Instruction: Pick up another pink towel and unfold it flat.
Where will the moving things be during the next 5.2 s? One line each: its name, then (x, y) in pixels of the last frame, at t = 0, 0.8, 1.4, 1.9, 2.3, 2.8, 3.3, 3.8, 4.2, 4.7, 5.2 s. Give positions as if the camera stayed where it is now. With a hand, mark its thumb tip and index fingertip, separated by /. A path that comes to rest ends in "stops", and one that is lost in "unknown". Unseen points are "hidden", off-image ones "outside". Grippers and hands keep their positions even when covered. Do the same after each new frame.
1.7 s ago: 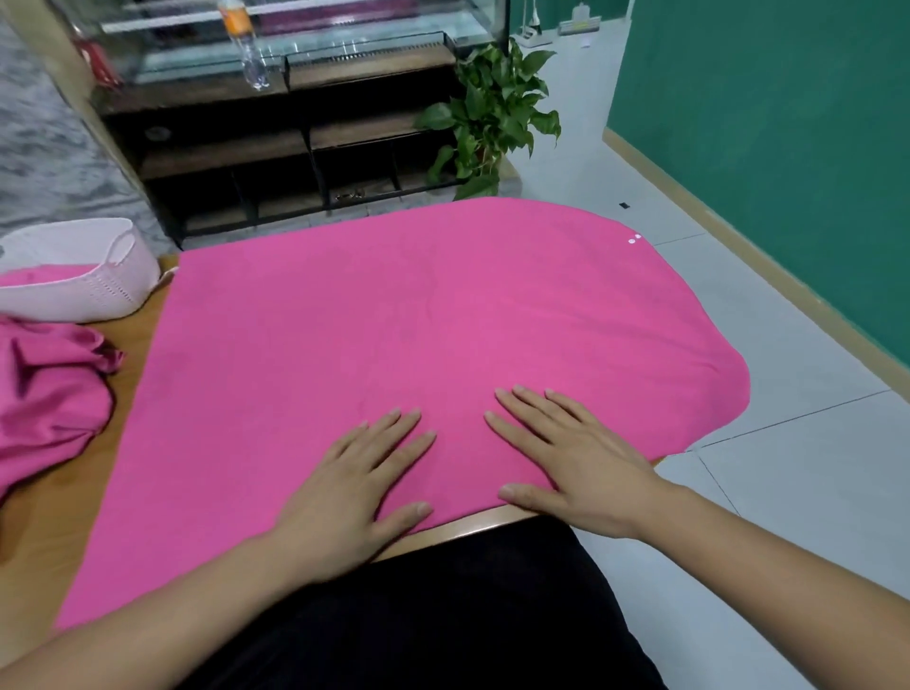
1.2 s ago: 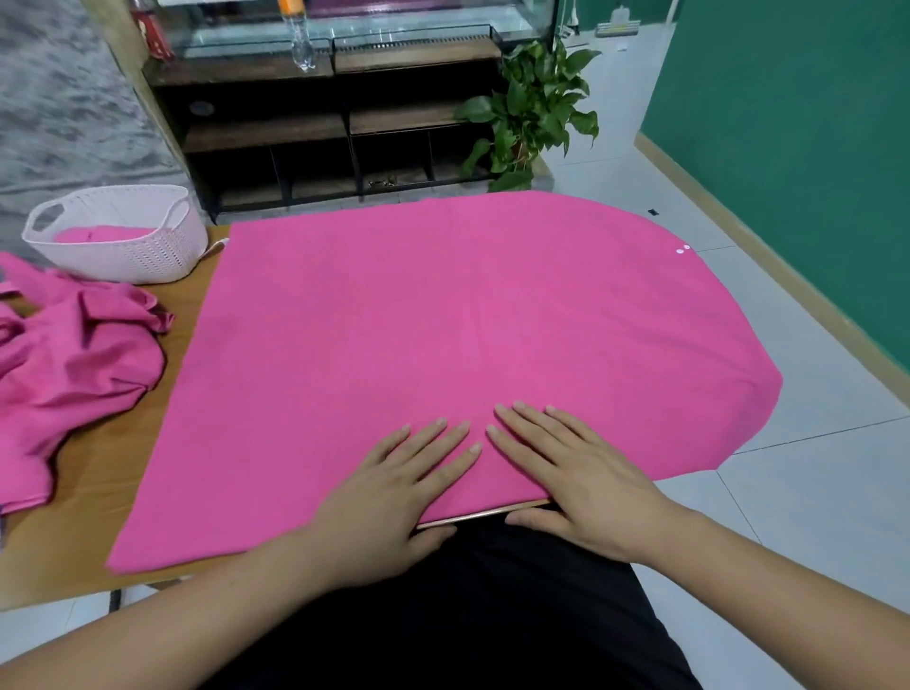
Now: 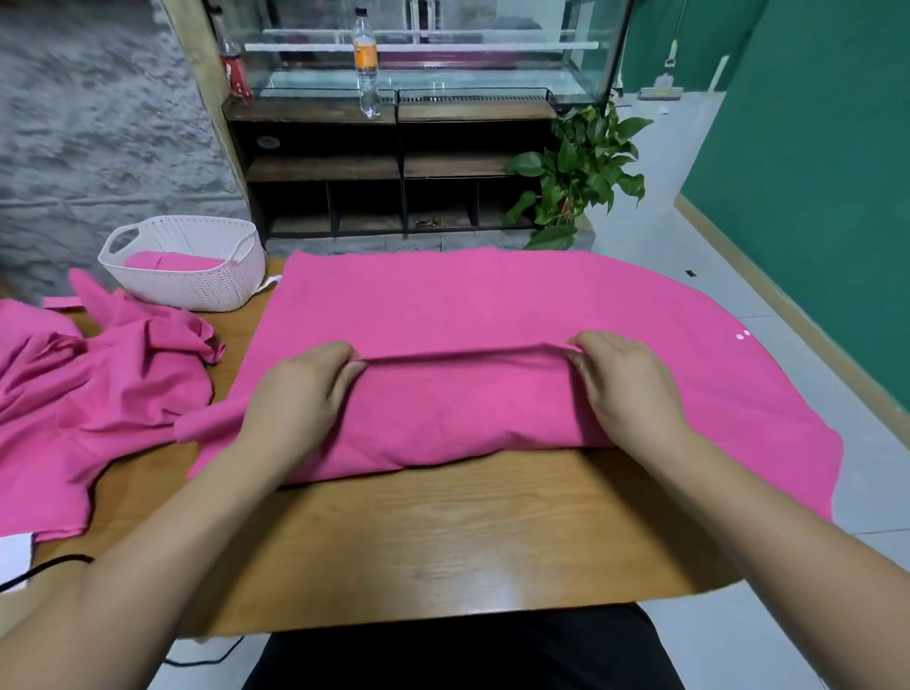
pink towel: (498, 363) (490, 335) (492, 378) (499, 419) (504, 393) (506, 383) (503, 382) (504, 384) stops
left hand: (361, 364)/(350, 373) (376, 304)/(366, 305) (362, 357)/(358, 359) (354, 397)/(353, 397) (332, 312)/(327, 320) (353, 302)/(344, 306) (316, 300)/(306, 301) (397, 296)/(390, 292) (501, 307)/(498, 305) (501, 315)/(501, 308) (501, 316)/(501, 308)
right hand: (576, 352)/(579, 353) (540, 309)/(550, 311) (560, 360)/(567, 359) (581, 393)/(584, 394) (581, 315)/(587, 318) (546, 303)/(556, 308) (547, 302)/(558, 306) (548, 302)/(559, 306) (547, 301)/(557, 306) (607, 327)/(605, 318) (730, 316)/(733, 314)

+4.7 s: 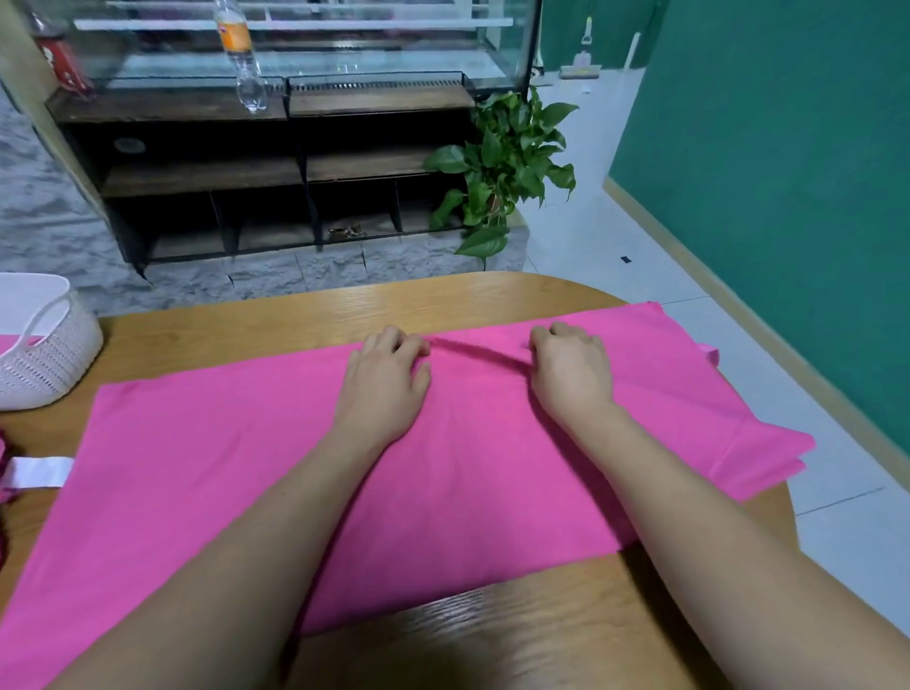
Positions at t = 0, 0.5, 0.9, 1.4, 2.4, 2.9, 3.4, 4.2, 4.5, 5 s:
right hand: (549, 366)/(546, 354) (683, 344)/(687, 342) (672, 300)/(673, 305) (667, 305)/(675, 307) (613, 335)/(624, 310) (615, 350)/(622, 323) (652, 405)/(656, 364) (672, 436)/(679, 389) (645, 398)/(673, 374) (420, 358)/(418, 336)

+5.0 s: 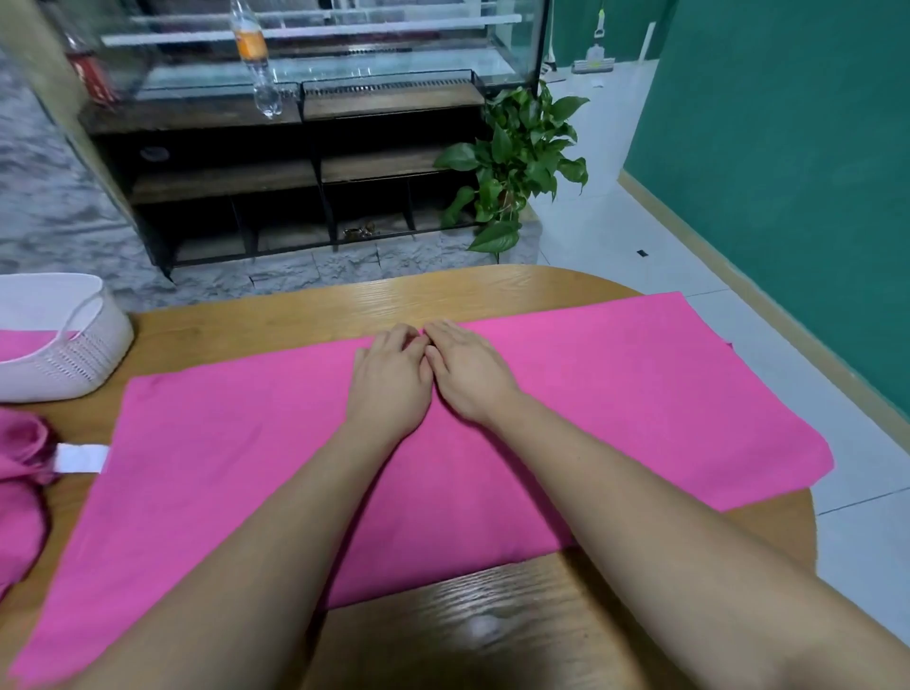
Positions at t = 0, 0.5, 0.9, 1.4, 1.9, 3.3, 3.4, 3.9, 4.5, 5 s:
pink towel: (448, 441) (454, 442) (468, 440) (457, 441) (455, 441) (434, 457) (433, 455) (436, 452) (438, 464) (417, 416)
left hand: (423, 357)/(422, 348) (341, 376)/(330, 339) (238, 372)/(216, 348) (454, 409)/(438, 367) (336, 450)/(324, 402) (321, 634)/(325, 526) (317, 625)/(327, 534) (238, 621)/(290, 559) (194, 631)/(213, 596) (206, 419)/(202, 416)
right hand: (431, 348)/(429, 328) (423, 355)/(429, 326) (423, 355)/(429, 327) (440, 329)/(438, 322) (434, 338)/(434, 326) (390, 596)/(390, 568) (413, 591)/(400, 577) (457, 581)/(448, 559) (477, 559)/(465, 542) (432, 365)/(442, 359)

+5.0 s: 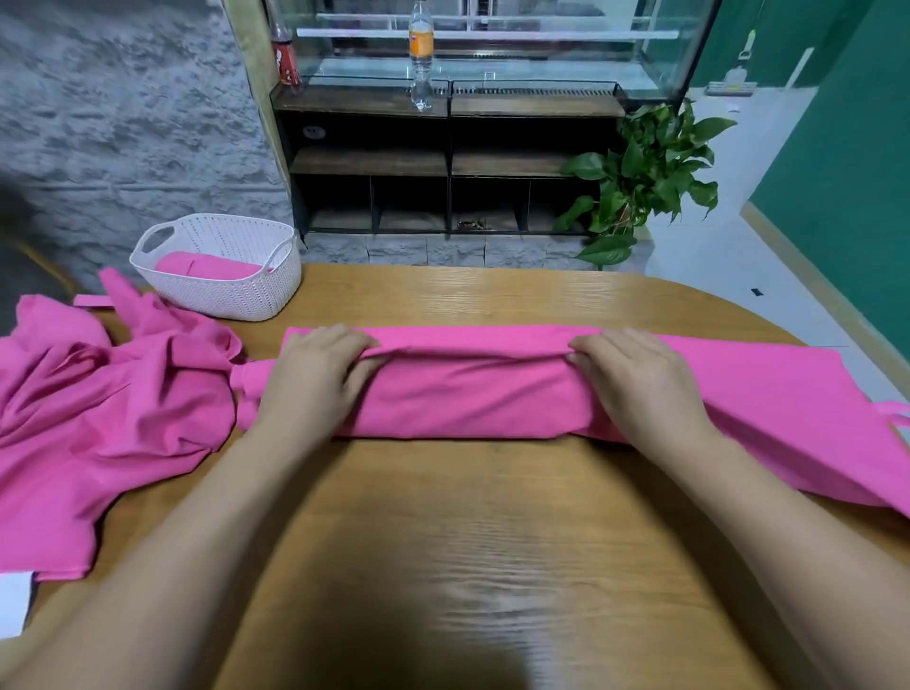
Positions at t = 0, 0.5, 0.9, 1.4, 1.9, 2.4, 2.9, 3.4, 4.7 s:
pink towel: (555, 391) (547, 363) (552, 393) (552, 426) (549, 409) (544, 410) (546, 400) (544, 399) (557, 402)
left hand: (379, 355)/(370, 354) (386, 333)/(376, 333) (377, 358)/(375, 355) (366, 383)/(367, 382) (354, 378)/(351, 378) (325, 359)/(309, 363) (301, 366)/(285, 344) (280, 355)/(274, 335) (545, 363)/(540, 352)
right hand: (578, 349)/(583, 346) (538, 323)/(551, 328) (551, 358)/(561, 352) (559, 390)/(581, 386) (546, 365)/(571, 365) (568, 368)/(574, 367) (559, 352)/(567, 352) (569, 355)/(564, 350) (626, 364)/(639, 354)

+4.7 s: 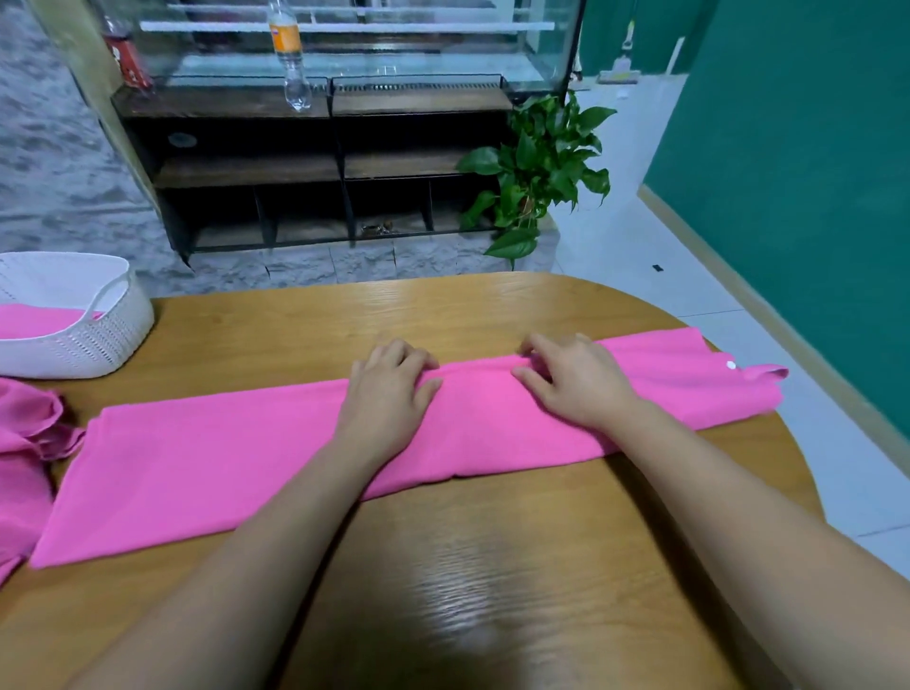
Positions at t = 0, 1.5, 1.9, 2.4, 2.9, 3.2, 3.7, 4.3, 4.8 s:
pink towel: (455, 420) (465, 414) (466, 413) (470, 412) (472, 412) (470, 411) (447, 420) stops
left hand: (437, 380)/(432, 368) (472, 356)/(463, 363) (472, 353)/(461, 360) (457, 359)/(460, 361) (472, 362)/(463, 366) (464, 374)/(461, 369) (454, 422)/(458, 370) (354, 429)/(352, 384) (214, 433)/(211, 394)
right hand: (519, 371)/(531, 358) (683, 325)/(692, 309) (689, 316)/(695, 307) (618, 318)/(623, 301) (557, 381)/(557, 338) (634, 354)/(641, 317) (431, 390)/(438, 353) (415, 408)/(434, 361) (421, 413)/(438, 365)

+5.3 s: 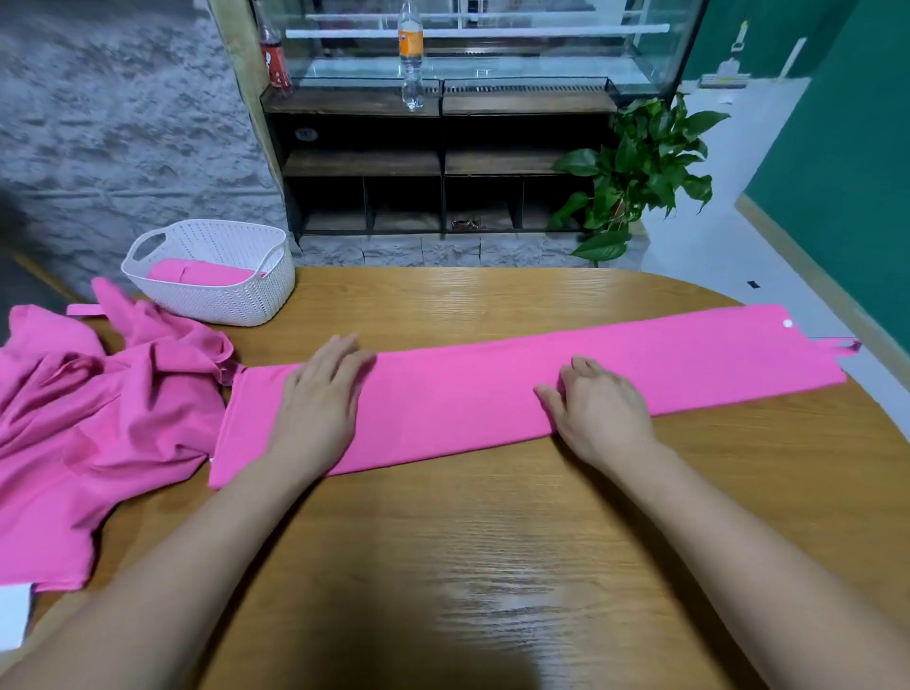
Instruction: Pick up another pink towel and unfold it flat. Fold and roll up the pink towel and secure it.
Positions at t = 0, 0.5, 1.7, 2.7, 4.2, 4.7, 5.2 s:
pink towel: (533, 390) (475, 368) (426, 398) (426, 419) (427, 464) (437, 463) (451, 455)
left hand: (356, 385)/(367, 358) (395, 429)/(427, 394) (474, 473)/(487, 441) (413, 510)/(414, 496) (408, 669)/(406, 642) (426, 670)/(411, 630) (400, 570)/(399, 577)
right hand: (543, 388)/(573, 391) (494, 317)/(523, 319) (464, 320)/(471, 296) (410, 627)/(433, 551) outside/(454, 603) (490, 594)/(501, 607) (500, 572)/(523, 579)

